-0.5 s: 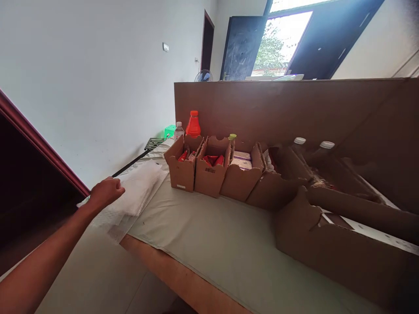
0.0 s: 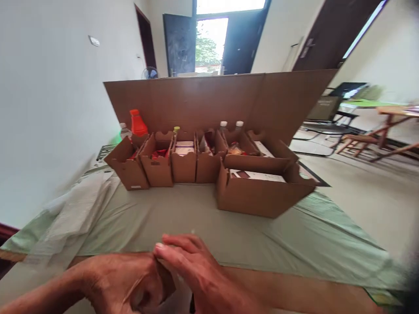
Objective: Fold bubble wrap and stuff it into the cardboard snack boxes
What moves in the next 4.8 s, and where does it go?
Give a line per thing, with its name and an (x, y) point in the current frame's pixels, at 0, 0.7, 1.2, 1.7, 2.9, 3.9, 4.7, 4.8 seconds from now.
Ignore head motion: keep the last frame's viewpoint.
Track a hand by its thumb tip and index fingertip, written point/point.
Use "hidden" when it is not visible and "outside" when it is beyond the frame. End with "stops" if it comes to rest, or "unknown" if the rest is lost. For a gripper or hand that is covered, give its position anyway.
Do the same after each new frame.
bubble wrap sheet: (127, 221) (214, 242) (206, 242) (207, 243) (218, 243) (205, 235) (204, 241) (202, 240)
left hand: outside/(130, 302) (174, 233)/(167, 230) (164, 223)/(165, 213) (196, 257)/(201, 244) (198, 238)/(193, 233) (193, 243)/(196, 225) (155, 223)/(147, 223) (157, 225)/(149, 230)
right hand: (173, 308)/(158, 256) (260, 233)/(261, 235) (263, 264)/(254, 257) (256, 262)/(250, 259) (260, 232)/(256, 234) (217, 237)/(214, 222) (262, 232)/(262, 229) (254, 228)/(255, 229)

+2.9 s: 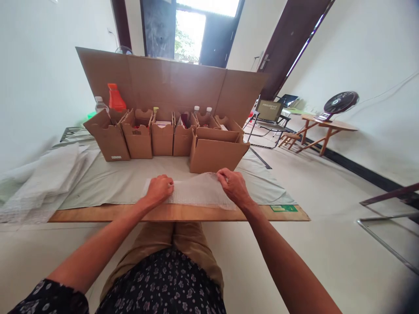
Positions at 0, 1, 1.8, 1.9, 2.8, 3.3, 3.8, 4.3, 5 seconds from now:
bubble wrap sheet: (191, 190) (181, 191) (181, 194) (179, 194) (183, 197) (183, 197) (183, 197) (182, 195) (175, 206)
left hand: (176, 187)/(172, 185) (172, 193)/(175, 182) (140, 180)/(131, 184) (142, 182)/(134, 188) unknown
right hand: (218, 174)/(216, 178) (190, 187)/(188, 179) (221, 182)/(222, 182) (216, 180)/(217, 182) unknown

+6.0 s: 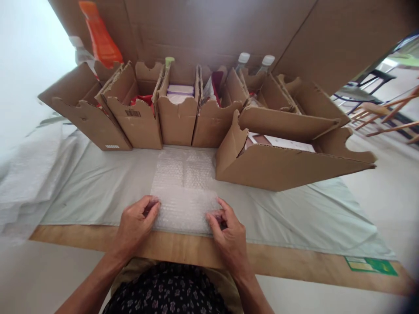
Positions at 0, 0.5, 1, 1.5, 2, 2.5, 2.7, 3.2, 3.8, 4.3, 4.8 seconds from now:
bubble wrap sheet: (185, 192) (184, 196) (193, 211) (220, 218) (217, 219) (207, 228) (203, 226) (205, 222) (204, 226) (209, 221) (204, 220)
left hand: (158, 203)/(159, 203) (149, 229)/(152, 228) (171, 272)/(182, 273) (177, 209)/(177, 195) (165, 197)/(158, 195) (152, 213)/(154, 194) (145, 217)/(150, 208) (195, 235)/(201, 212) (161, 255)/(177, 239) (146, 211)/(144, 210) (155, 202)/(144, 201)
right hand: (209, 213)/(213, 199) (215, 212)/(216, 196) (241, 223)/(234, 221) (335, 242)/(329, 222) (307, 257)/(304, 244) (285, 282)/(285, 264) (289, 281)/(278, 264) (230, 235)/(225, 217) (286, 284)/(269, 266) (304, 249)/(297, 245) (269, 225)/(270, 222)

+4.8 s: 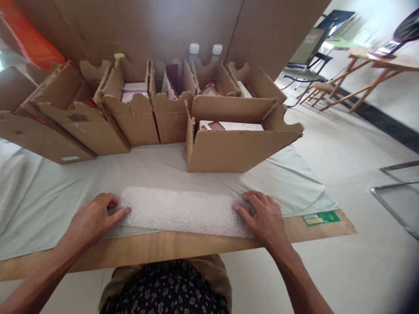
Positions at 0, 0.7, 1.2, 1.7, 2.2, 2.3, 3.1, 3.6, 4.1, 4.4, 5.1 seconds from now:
bubble wrap sheet: (183, 212) (163, 216) (143, 193) (146, 190) (153, 211) (153, 209) (150, 205) (149, 210) (151, 215) (179, 233) (319, 129)
left hand: (126, 205)/(117, 206) (148, 157)/(142, 138) (142, 227)/(134, 201) (143, 218)/(149, 210) (144, 242)/(149, 229) (143, 233)/(149, 225) (142, 211)/(144, 204) (142, 207)/(142, 200) (152, 222)/(158, 210) (175, 240)/(182, 233) (201, 148)/(209, 143)
right hand: (239, 203)/(241, 200) (190, 247)/(180, 233) (171, 203)/(167, 190) (180, 212)/(166, 208) (173, 225)/(166, 224) (175, 221)/(169, 217) (168, 223)/(160, 216) (163, 220)/(156, 209) (161, 230)/(156, 220) (176, 244)/(173, 218) (316, 136)/(315, 133)

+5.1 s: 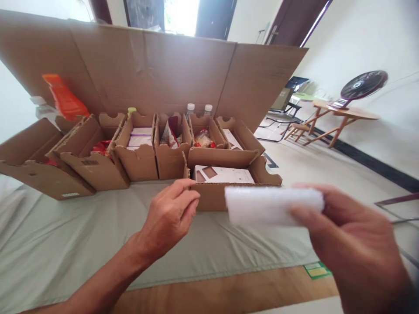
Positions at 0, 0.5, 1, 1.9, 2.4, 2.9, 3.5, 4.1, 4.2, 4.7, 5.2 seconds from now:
cardboard bin with white carton: (228, 177) (228, 177) (228, 177) (228, 177) (228, 177) (228, 177) (218, 189) (192, 194) (186, 193) (183, 221) (183, 218)
bubble wrap sheet: (272, 206) (189, 158) (189, 168) (186, 174) (184, 177) (188, 182) stops
left hand: (192, 197)/(199, 193) (193, 197)/(199, 200) (192, 197)/(198, 200) (192, 199)/(197, 202) (192, 199)/(197, 202) (180, 207)/(188, 198) (195, 215)/(183, 189) (162, 235)/(151, 206) (154, 236)/(142, 206) (153, 244)/(143, 219) (151, 239)/(142, 214)
right hand: (279, 200)/(279, 195) (196, 148)/(197, 150) (201, 159)/(199, 155) unknown

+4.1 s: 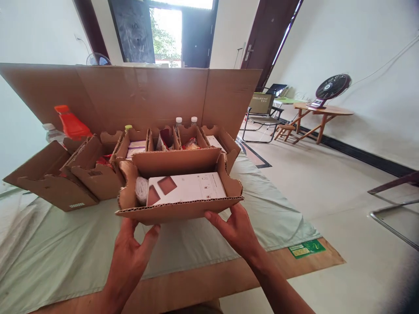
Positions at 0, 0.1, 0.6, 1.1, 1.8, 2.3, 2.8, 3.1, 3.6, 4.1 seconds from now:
cardboard bin with white carton: (180, 189) (174, 188) (175, 213) (176, 213) (231, 222) (263, 210) (270, 200) (263, 174) (246, 157) (240, 152)
left hand: (157, 222)/(148, 203) (151, 221)/(140, 202) (151, 233)/(142, 216) (149, 232)/(142, 214) (195, 224)/(192, 210) (262, 309)/(259, 265) (240, 252)/(237, 214) (230, 246)/(236, 226) (229, 243)/(239, 238) (230, 241)/(239, 236)
right hand: (205, 209)/(208, 189) (202, 211)/(206, 187) (203, 240)/(208, 211) (210, 246)/(219, 204) (255, 252)/(279, 213) (286, 201)/(290, 187) (266, 231)/(264, 226) (269, 195)/(267, 188) (252, 173)/(249, 163) (246, 166)/(246, 157)

